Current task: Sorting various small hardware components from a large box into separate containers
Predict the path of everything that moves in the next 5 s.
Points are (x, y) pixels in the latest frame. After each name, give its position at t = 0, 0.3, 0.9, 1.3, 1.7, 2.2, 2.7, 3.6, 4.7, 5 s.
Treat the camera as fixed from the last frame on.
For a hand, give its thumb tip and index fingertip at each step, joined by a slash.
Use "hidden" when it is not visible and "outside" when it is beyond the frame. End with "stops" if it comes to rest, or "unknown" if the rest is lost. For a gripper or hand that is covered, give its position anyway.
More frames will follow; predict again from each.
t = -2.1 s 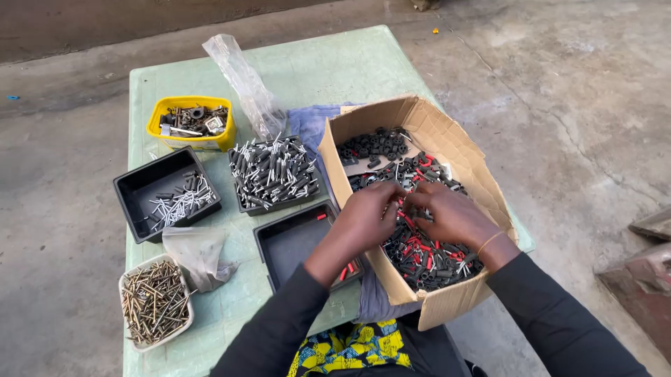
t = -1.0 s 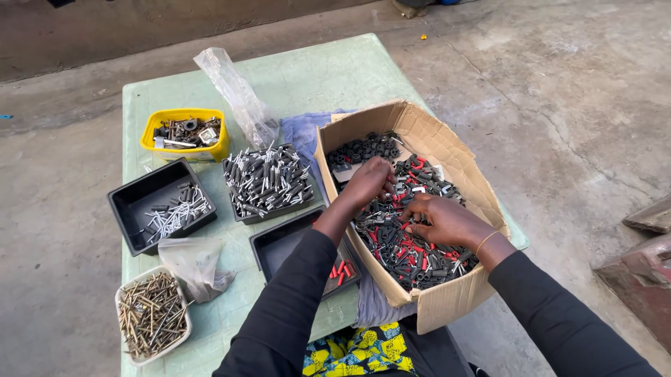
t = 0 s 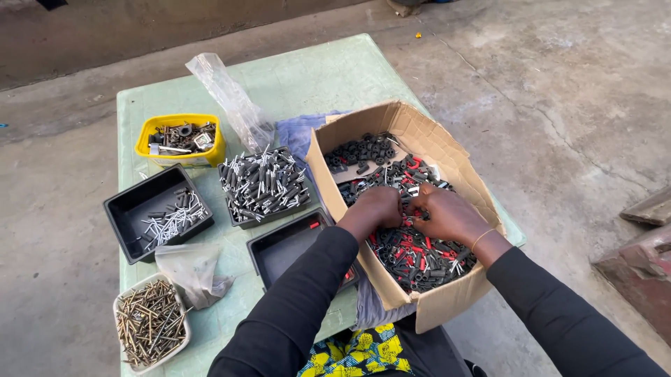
few red plastic sleeves: hidden hidden (407, 210) (403, 216) (298, 263) (299, 268) (300, 272) hidden hidden hidden
thin metal pin: hidden hidden hidden (407, 214) (388, 223) (407, 151) (397, 148) hidden hidden hidden
left hand: (399, 217)/(399, 215) (399, 218)/(398, 216) (406, 214)/(405, 212) (407, 219)/(410, 214) (296, 271)/(299, 264) (330, 292)/(325, 273) (324, 300)/(329, 287) (400, 177)/(404, 176) (378, 158)/(385, 159) (393, 184)/(399, 182)
right hand: (412, 223)/(414, 215) (408, 229)/(411, 221) (411, 224)/(411, 214) (411, 211)/(408, 206) (399, 220)/(391, 204) (434, 161)/(417, 155) (411, 171)/(412, 175) (423, 207)/(414, 203) (407, 183)/(407, 181) (412, 195)/(410, 198)

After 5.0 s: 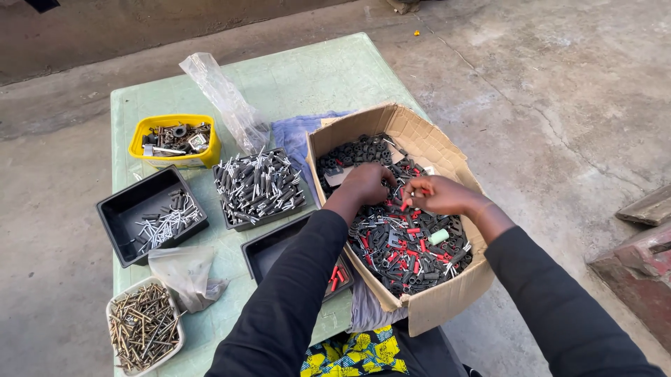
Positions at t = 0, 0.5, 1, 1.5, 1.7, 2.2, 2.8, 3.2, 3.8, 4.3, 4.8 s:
handful of red plastic sleeves: (417, 196) (419, 179) (421, 179) (423, 179) (411, 185) (426, 203) (422, 176) (426, 183) (433, 194) (438, 203) (419, 174)
small bunch of red sleeves: hidden hidden hidden (391, 190) (382, 155) hidden hidden hidden hidden hidden (372, 181)
left hand: (388, 189)/(394, 186) (387, 201)/(387, 197) (393, 206)/(395, 202) (393, 191)/(391, 191) (381, 154)/(387, 154) (383, 200)/(391, 201) (391, 194)/(390, 190) (390, 161)/(387, 182) (391, 207)/(392, 205) (399, 212)/(398, 211) (361, 168)/(377, 159)
right hand: (406, 201)/(405, 204) (408, 182)/(405, 183) (396, 188)/(402, 184) (419, 168)/(415, 168) (397, 192)/(391, 193) (413, 215)/(417, 214) (421, 168)/(408, 161) (396, 204)/(403, 204) (403, 210)/(401, 204) (431, 220)/(425, 221) (432, 155)/(410, 152)

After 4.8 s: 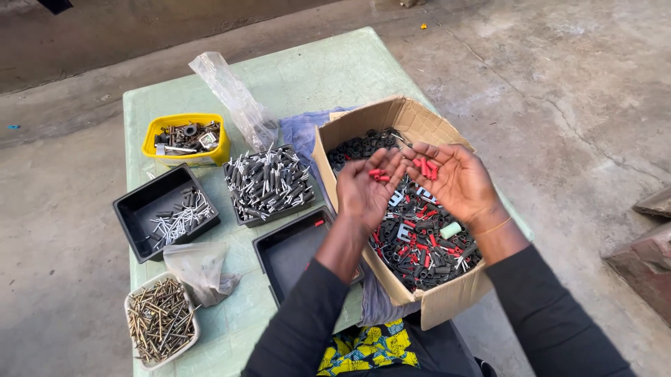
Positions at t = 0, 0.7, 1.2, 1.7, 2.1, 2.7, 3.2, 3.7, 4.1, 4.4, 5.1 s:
handful of red plastic sleeves: (426, 168) (338, 212) (346, 232) (332, 265) stops
black ring with red sleeve: hidden hidden (340, 216) (378, 212) (393, 227) (392, 229) (373, 236) hidden hidden hidden hidden
left hand: (367, 162)/(383, 153) (308, 195)/(334, 173) (331, 210)/(350, 188) (348, 236)/(345, 221) (388, 232)/(387, 222) (391, 231)/(392, 226) (367, 232)/(365, 232) (343, 162)/(342, 158) (336, 169)/(336, 165) (337, 164)/(339, 161) (400, 172)/(401, 165)
right hand: (439, 148)/(416, 145) (372, 204)/(367, 190) (347, 227)/(344, 214) (381, 224)/(374, 204) (391, 236)/(393, 216) (398, 241)/(396, 233) (382, 248)/(379, 229) (402, 196)/(393, 182) (347, 159)/(347, 150) (344, 158)/(351, 154) (398, 179)/(399, 172)

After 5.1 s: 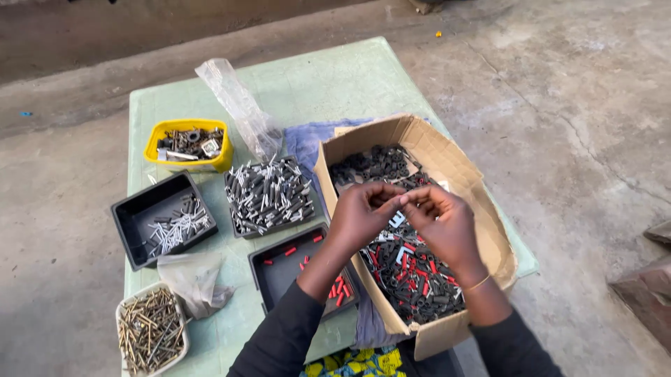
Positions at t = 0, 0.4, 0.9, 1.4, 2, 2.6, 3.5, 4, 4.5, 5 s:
left hand: (405, 199)/(406, 192) (294, 256)/(300, 243) (292, 276)/(304, 254) (295, 275)/(304, 261) (287, 281)/(294, 269) (324, 233)/(335, 218) (372, 199)/(382, 188) (372, 196)/(378, 195) (386, 194)/(380, 191) (399, 178)/(401, 176)
right hand: (402, 205)/(403, 198) (379, 172)/(373, 169) (372, 168)/(366, 162) (362, 163)/(377, 162) (366, 159)/(375, 168) (371, 266)/(364, 255) (395, 194)/(395, 190) (392, 194)/(394, 191) (431, 168)/(433, 154) (397, 190)/(397, 186)

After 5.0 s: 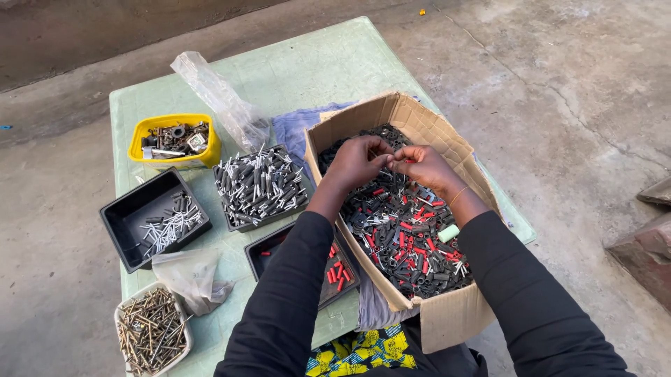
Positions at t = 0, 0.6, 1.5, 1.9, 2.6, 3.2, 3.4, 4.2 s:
long silver pin: hidden hidden hidden hidden hidden hidden (378, 173) (377, 141)
left hand: (389, 157)/(391, 155) (360, 147)/(363, 134) (352, 143)/(358, 138) (354, 142)/(359, 138) (386, 148)/(380, 140) (370, 141)/(367, 134) (367, 140)/(363, 135) (359, 135)/(357, 132)
right hand: (388, 170)/(387, 166) (418, 167)/(416, 161) (388, 151)/(388, 144) (385, 155)/(384, 147) (379, 154)/(381, 137) (397, 150)/(391, 140) (390, 179)/(391, 173) (393, 148)/(392, 146)

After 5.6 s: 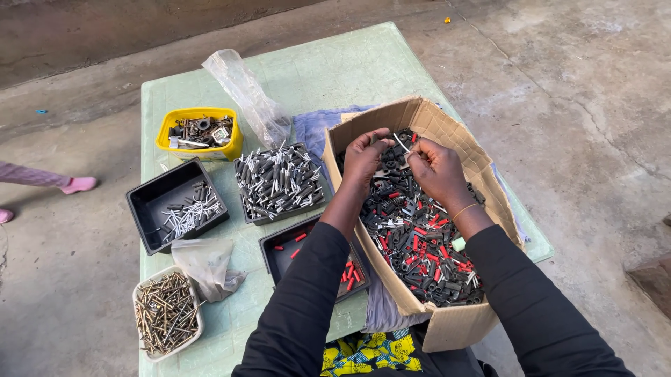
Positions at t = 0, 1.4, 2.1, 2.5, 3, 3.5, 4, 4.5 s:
long silver pin: (401, 143) (420, 144) (420, 146) (415, 148) (425, 142) (415, 145) (407, 146) (401, 145)
left hand: (386, 142)/(386, 130) (413, 160)/(417, 149) (414, 160)/(418, 149) (412, 156)/(414, 145) (411, 157)/(418, 148) (401, 146)/(401, 143) (394, 142)/(397, 144) (390, 142)/(391, 142)
right hand: (413, 157)/(410, 164) (439, 128)/(431, 132) (439, 129)/(431, 135) (420, 137)/(415, 143) (444, 126)/(437, 134) (433, 133)/(429, 135) (427, 136)/(425, 139) (418, 139)/(418, 145)

